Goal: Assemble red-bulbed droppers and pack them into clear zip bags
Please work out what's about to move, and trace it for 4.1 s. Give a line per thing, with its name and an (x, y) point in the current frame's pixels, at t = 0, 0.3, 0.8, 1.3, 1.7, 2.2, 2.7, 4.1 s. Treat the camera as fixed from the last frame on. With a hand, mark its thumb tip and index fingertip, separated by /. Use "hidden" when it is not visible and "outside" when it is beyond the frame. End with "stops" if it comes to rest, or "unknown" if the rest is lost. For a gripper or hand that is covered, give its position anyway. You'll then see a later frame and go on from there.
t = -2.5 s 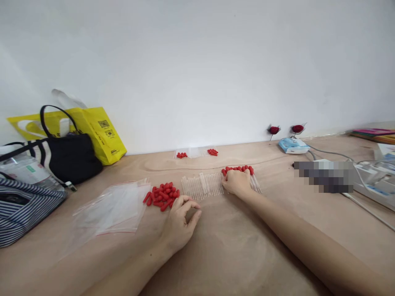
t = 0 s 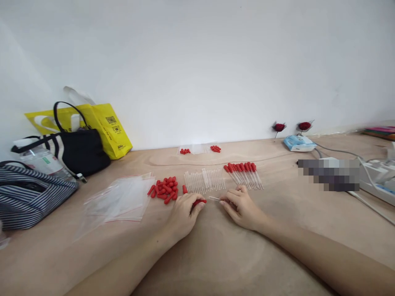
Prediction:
red rubber bulb: (201, 201) (201, 201) (201, 204) (204, 211) (204, 204) (204, 207) hidden hidden
clear glass dropper tube: (216, 199) (213, 200) (212, 205) (214, 210) (216, 205) (214, 209) hidden hidden
left hand: (203, 204)/(205, 205) (204, 203)/(204, 203) (205, 205)/(207, 208) (209, 211)/(209, 216) (208, 211)/(209, 206) (206, 207)/(209, 209) (201, 207)/(204, 198) (185, 191)/(182, 193)
right hand: (223, 203)/(221, 205) (221, 206)/(218, 207) (220, 208)/(216, 211) (220, 208)/(217, 214) (221, 204)/(218, 209) (219, 213)/(217, 214) (239, 172)/(240, 171) (230, 171)/(231, 175)

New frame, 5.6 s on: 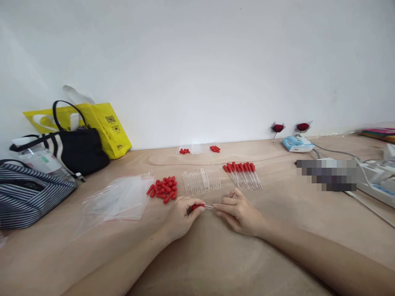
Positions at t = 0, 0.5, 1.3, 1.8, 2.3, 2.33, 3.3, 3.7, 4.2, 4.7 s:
red rubber bulb: (198, 206) (203, 210) (204, 202) (204, 205) (211, 183) (214, 177) (221, 169) stops
clear glass dropper tube: (210, 207) (212, 210) (213, 202) (213, 205) (220, 191) (223, 185) hidden hidden (226, 179) (226, 179)
clear glass dropper tube: hidden hidden hidden hidden hidden hidden hidden hidden (234, 183) (226, 190)
left hand: (204, 206)/(206, 207) (205, 210)/(209, 212) (205, 203)/(208, 204) (207, 206)/(209, 208) (197, 196)/(198, 183) (196, 195)/(197, 183) (183, 186)/(183, 185) (170, 179)/(172, 177) (175, 180)/(177, 182) (196, 204)/(204, 206)
right hand: (220, 211)/(213, 211) (221, 210)/(214, 212) (221, 202)/(215, 203) (219, 204)/(214, 205) (226, 193)/(221, 189) (227, 189)/(223, 185) (220, 175)/(222, 176) (219, 173)/(222, 176) (234, 185)/(238, 189) (231, 192)/(231, 193)

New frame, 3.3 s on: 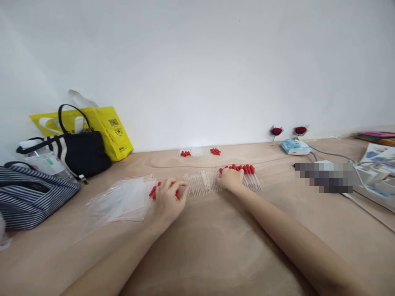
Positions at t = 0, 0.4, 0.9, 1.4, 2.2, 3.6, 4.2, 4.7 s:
red rubber bulb: hidden hidden hidden (206, 203) (203, 200) (204, 208) (202, 206) (226, 168)
clear glass dropper tube: hidden hidden (235, 185) (227, 192) (216, 201) (214, 208) (212, 207) hidden
left hand: (185, 188)/(185, 187) (172, 181)/(174, 179) (177, 182)/(179, 184) (198, 205)/(206, 207) (204, 204)/(207, 202) (208, 209)/(208, 213) (205, 207)/(206, 211) (201, 203)/(202, 186)
right hand: (221, 177)/(223, 179) (220, 175)/(223, 179) (235, 187)/(239, 191) (232, 194)/(232, 195) (224, 205)/(221, 205) (219, 207)/(217, 212) (217, 213)/(215, 210) (229, 175)/(228, 174)

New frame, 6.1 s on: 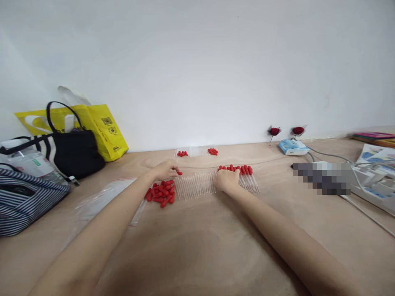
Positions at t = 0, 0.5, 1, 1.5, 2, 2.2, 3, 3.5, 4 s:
red rubber bulb: (179, 173) (199, 200) (200, 212) (198, 206) (199, 211) (200, 214) (204, 217) (244, 169) hidden
clear glass dropper tube: hidden (222, 187) (214, 205) (211, 205) (210, 210) (212, 211) (213, 214) hidden hidden
left hand: (179, 175)/(180, 175) (201, 204)/(207, 201) (203, 213)/(207, 211) (201, 208)/(203, 206) (202, 211)/(205, 213) (204, 214)/(206, 216) (208, 217)/(209, 219) (197, 209)/(201, 206) (197, 209)/(199, 207)
right hand: (219, 179)/(219, 182) (230, 192)/(225, 190) (224, 207)/(220, 208) (219, 210)/(216, 211) (220, 212)/(215, 216) (221, 212)/(216, 214) (219, 213)/(217, 217) (243, 175)/(242, 174) (238, 176)/(236, 176)

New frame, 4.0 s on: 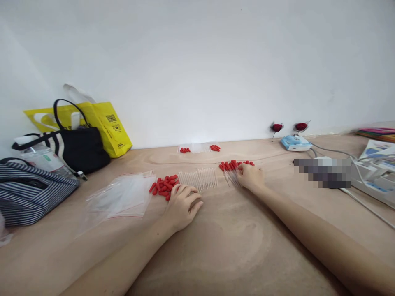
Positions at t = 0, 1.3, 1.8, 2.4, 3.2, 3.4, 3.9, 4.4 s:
red rubber bulb: hidden (164, 172) (207, 203) (206, 197) (207, 196) (205, 197) (206, 205) (209, 208)
clear glass dropper tube: hidden (221, 173) (221, 193) (218, 197) (216, 198) (214, 198) (214, 204) (215, 207)
left hand: (200, 201)/(202, 200) (166, 174)/(166, 172) (202, 208)/(208, 204) (206, 199)/(208, 199) (207, 197)/(211, 200) (208, 198)/(211, 200) (209, 206)/(210, 209) (212, 208)/(211, 211)
right hand: (240, 171)/(238, 171) (222, 178)/(225, 183) (226, 197)/(220, 196) (225, 200)/(221, 200) (221, 204)/(219, 206) (220, 205)/(217, 205) (225, 203)/(219, 207) (220, 206)/(217, 208)

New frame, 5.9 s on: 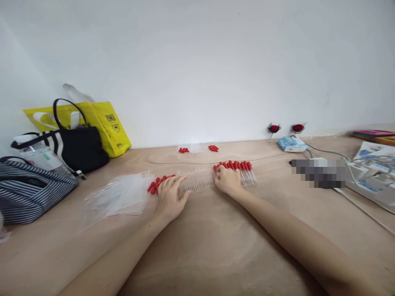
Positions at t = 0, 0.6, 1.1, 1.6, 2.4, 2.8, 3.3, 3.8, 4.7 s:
red rubber bulb: hidden hidden hidden (199, 202) (205, 201) (204, 199) (202, 194) (204, 203) (205, 203)
clear glass dropper tube: hidden hidden (210, 172) (222, 193) (214, 199) (213, 199) (210, 196) (212, 203) (211, 205)
left hand: (188, 190)/(187, 178) (173, 197)/(167, 192) (167, 193)/(163, 196) (197, 204)/(195, 206) (203, 202)/(207, 200) (202, 200)/(206, 198) (202, 195)/(205, 196) (206, 203)/(208, 207) (204, 201)/(208, 201)
right hand: (220, 176)/(219, 172) (212, 177)/(216, 179) (213, 175)/(215, 177) (232, 192)/(228, 195) (219, 200)/(218, 202) (220, 199)/(219, 202) (217, 200)/(218, 203) (220, 201)/(217, 205) (215, 206)/(215, 207)

